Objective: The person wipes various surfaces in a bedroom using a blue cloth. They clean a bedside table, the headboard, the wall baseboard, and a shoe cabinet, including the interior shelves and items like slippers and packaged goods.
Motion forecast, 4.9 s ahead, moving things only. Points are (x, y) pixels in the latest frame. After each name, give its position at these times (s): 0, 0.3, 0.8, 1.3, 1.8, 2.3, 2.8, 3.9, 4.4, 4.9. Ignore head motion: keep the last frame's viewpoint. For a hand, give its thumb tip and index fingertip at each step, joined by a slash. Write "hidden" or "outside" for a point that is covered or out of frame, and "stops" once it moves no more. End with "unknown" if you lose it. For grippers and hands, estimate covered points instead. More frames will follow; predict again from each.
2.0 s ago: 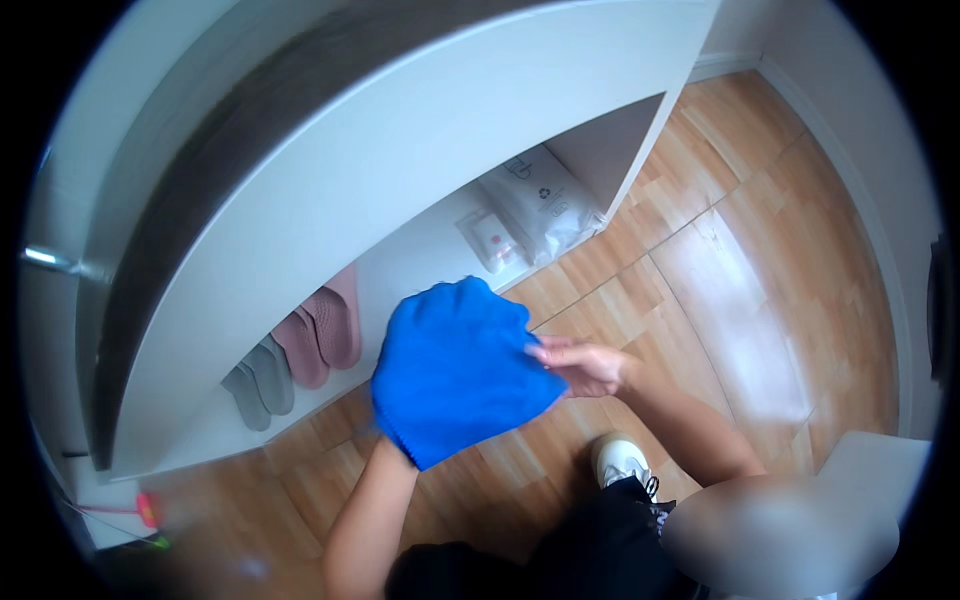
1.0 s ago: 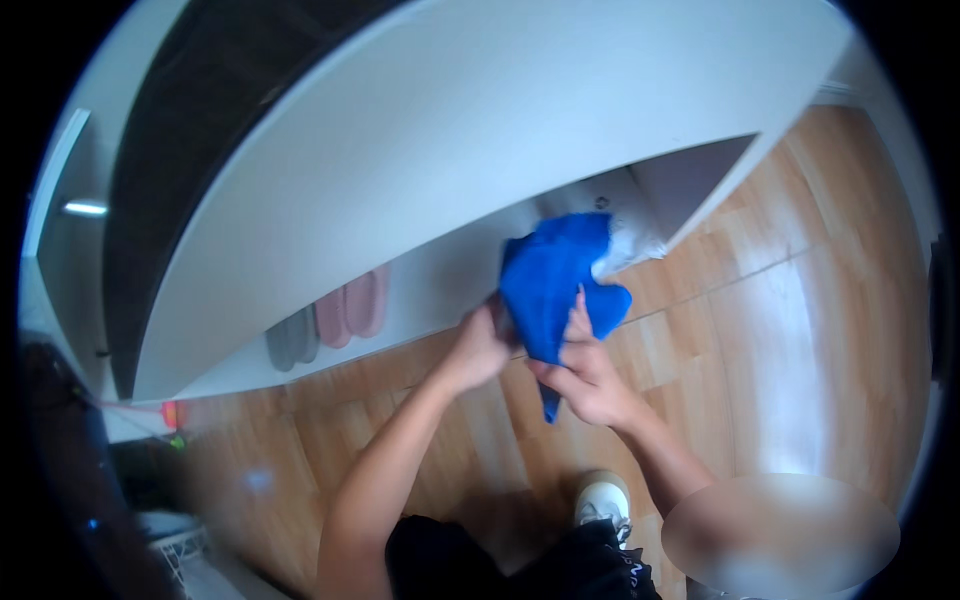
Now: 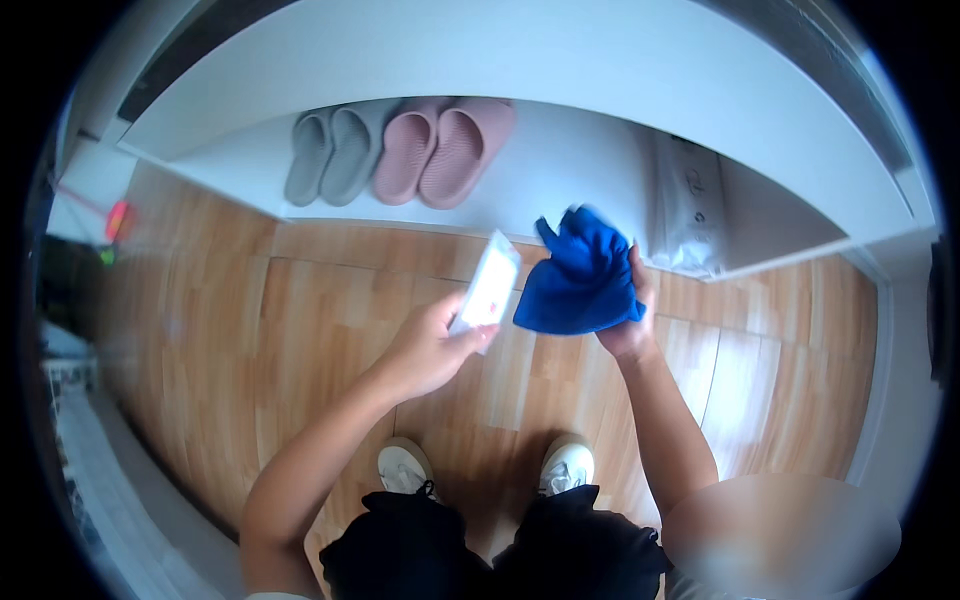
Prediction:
blue cloth: (581, 280) (481, 250) (400, 319) (455, 345) (426, 285) (461, 333) (527, 174) (600, 155) (609, 222) (632, 325)
small clear packet: (487, 288) (467, 260) (410, 296) (374, 321) (421, 306) (373, 309) (435, 254) (511, 227) (532, 165) (520, 172)
left hand: (500, 340)/(498, 326) (474, 307)/(481, 297) (355, 292)/(396, 285) (330, 273)/(345, 285) (425, 299)/(406, 276) (362, 273)/(377, 273) (433, 247)/(451, 250) (509, 223)/(486, 213) (532, 180)/(503, 161) (551, 179)/(514, 133)
right hand: (632, 243)/(581, 239) (487, 257)/(466, 267) (414, 385)/(409, 368) (489, 318)/(468, 326) (444, 312)/(432, 303) (492, 315)/(485, 314) (495, 186)/(499, 159) (558, 153)/(574, 126) (583, 226)/(583, 209) (675, 313)/(660, 295)

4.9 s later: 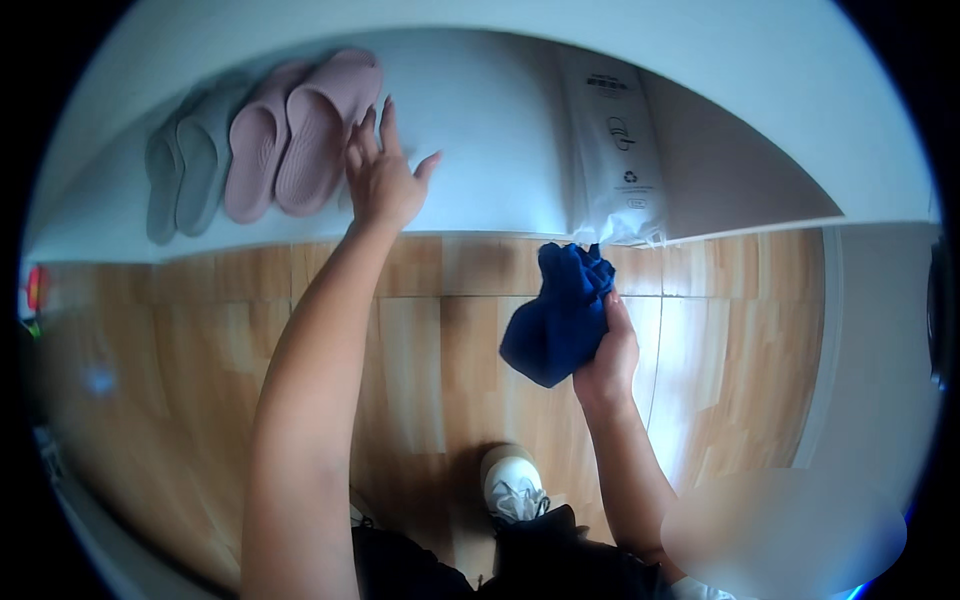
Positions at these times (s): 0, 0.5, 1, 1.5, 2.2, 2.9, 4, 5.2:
blue cloth: (561, 315) (502, 331) (619, 314) (611, 309) (384, 307) (295, 327) (442, 283) (391, 376)
white packaged disposable slippers: (618, 147) (618, 147) (616, 173) (597, 168) (440, 188) (335, 347) (394, 424) (269, 337)
left hand: (434, 155)/(382, 107) (417, 219)/(385, 178) (608, 201)/(571, 201) (570, 166)/(573, 166) (284, 258)/(358, 242) (244, 386)/(293, 336) (384, 461)/(381, 446) (278, 386)/(284, 362)
right hand: (612, 294)/(589, 273) (541, 305)/(514, 294) (664, 321)/(652, 306) (671, 312)/(653, 285) (374, 438)/(330, 400) (293, 378)/(268, 330) (342, 353)/(368, 339) (396, 323)/(361, 330)

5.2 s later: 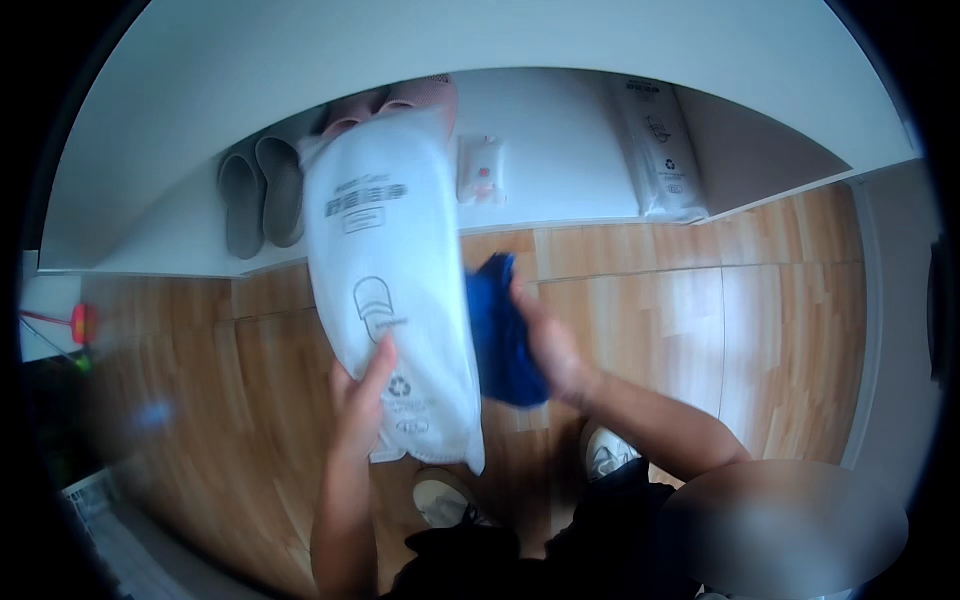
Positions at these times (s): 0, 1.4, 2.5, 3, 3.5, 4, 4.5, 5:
blue cloth: (502, 333) (393, 237) (534, 327) (546, 365) (585, 354) (558, 271) (621, 298) (724, 276)
white packaged disposable slippers: (393, 285) (412, 425) (428, 305) (730, 202) (710, 198) (644, 148) (691, 143) (691, 143)
white packaged disposable slippers: (660, 147) (660, 147) (660, 147) (660, 147) (660, 147) (660, 147) (660, 147) (659, 184)
left hand: (391, 342)/(393, 323) (341, 365)/(382, 300) (284, 273)/(322, 224) (622, 272)/(556, 230) (578, 236)/(555, 226) (547, 201)/(505, 198) (652, 214)/(623, 212) (658, 201)/(651, 193)
right hand: (510, 279)/(470, 292) (377, 303)/(366, 271) (574, 314)/(524, 322) (572, 308)/(534, 311) (607, 284)/(575, 304) (569, 225)/(560, 251) (652, 270)/(626, 283) (742, 298)/(720, 280)

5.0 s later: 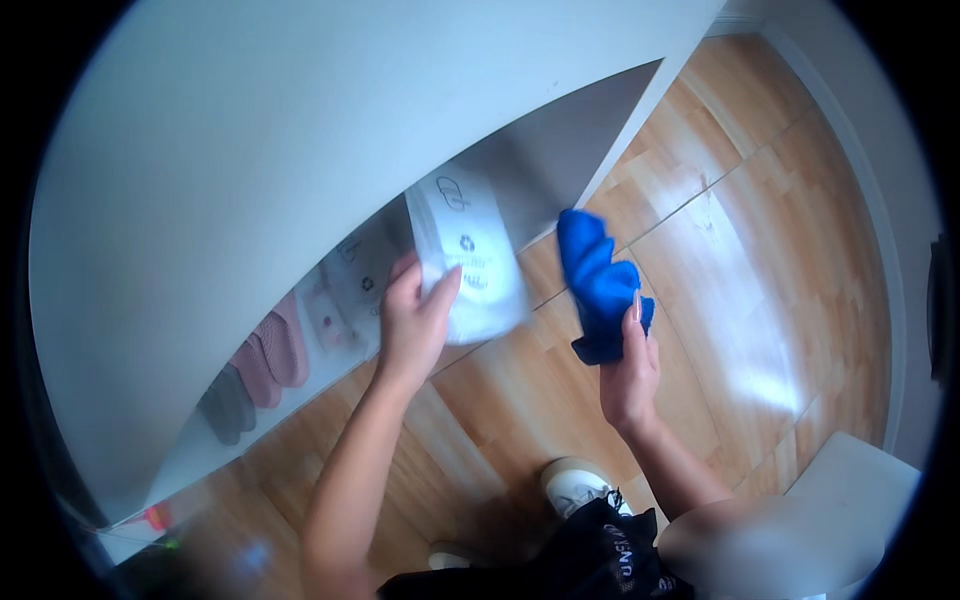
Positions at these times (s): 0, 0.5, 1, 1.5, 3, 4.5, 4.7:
blue cloth: (600, 288) (384, 313) (443, 462) (289, 425) (354, 447) (400, 358) (386, 457)
white packaged disposable slippers: (462, 240) (397, 376) (328, 370) (326, 505) (361, 479) (381, 481) (365, 453)
left hand: (460, 270)/(458, 256) (345, 341)/(384, 311) (262, 426)/(301, 390) (339, 523)/(365, 515) (356, 490)/(373, 467) (383, 497)/(387, 469) (358, 469)/(364, 444)
right hand: (629, 308)/(603, 289) (389, 390)/(385, 334) (479, 463)/(474, 458) (293, 441)/(300, 408) (381, 399)/(347, 411) (388, 314)/(349, 347) (334, 417)/(330, 385)

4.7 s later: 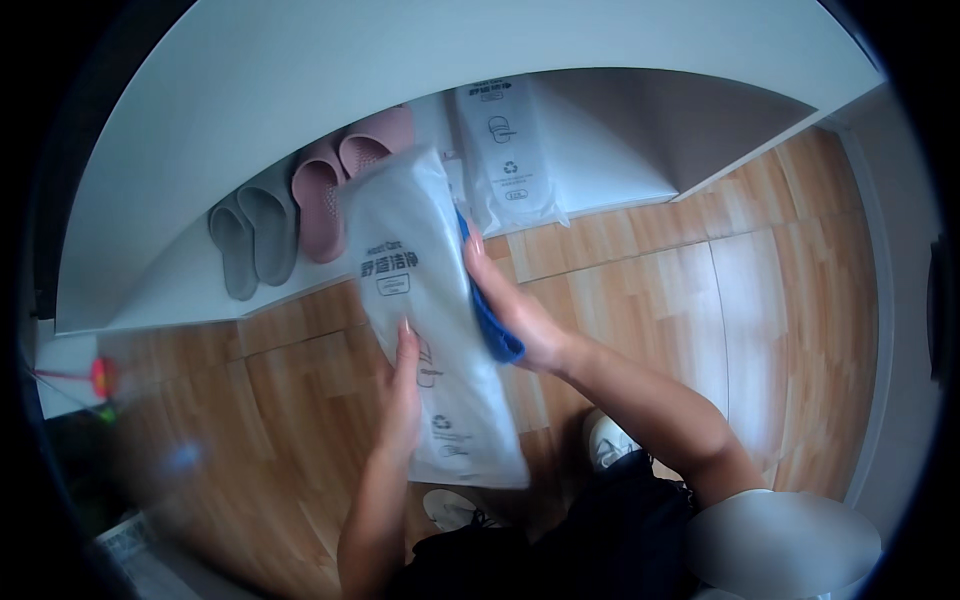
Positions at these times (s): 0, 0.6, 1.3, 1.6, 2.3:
blue cloth: (487, 312) (474, 255) (456, 344) (458, 341) (427, 323)
white packaged disposable slippers: (432, 318) (422, 323) (348, 342) (417, 320) (345, 262)
left hand: (416, 334)/(421, 316) (398, 326)/(401, 317) (314, 320)/(347, 310) (386, 310)/(339, 292) (383, 320)/(318, 309)
right hand: (478, 223)/(441, 218) (452, 282)/(437, 262) (488, 361)/(473, 355) (451, 309)/(423, 306) (433, 347)/(426, 350)

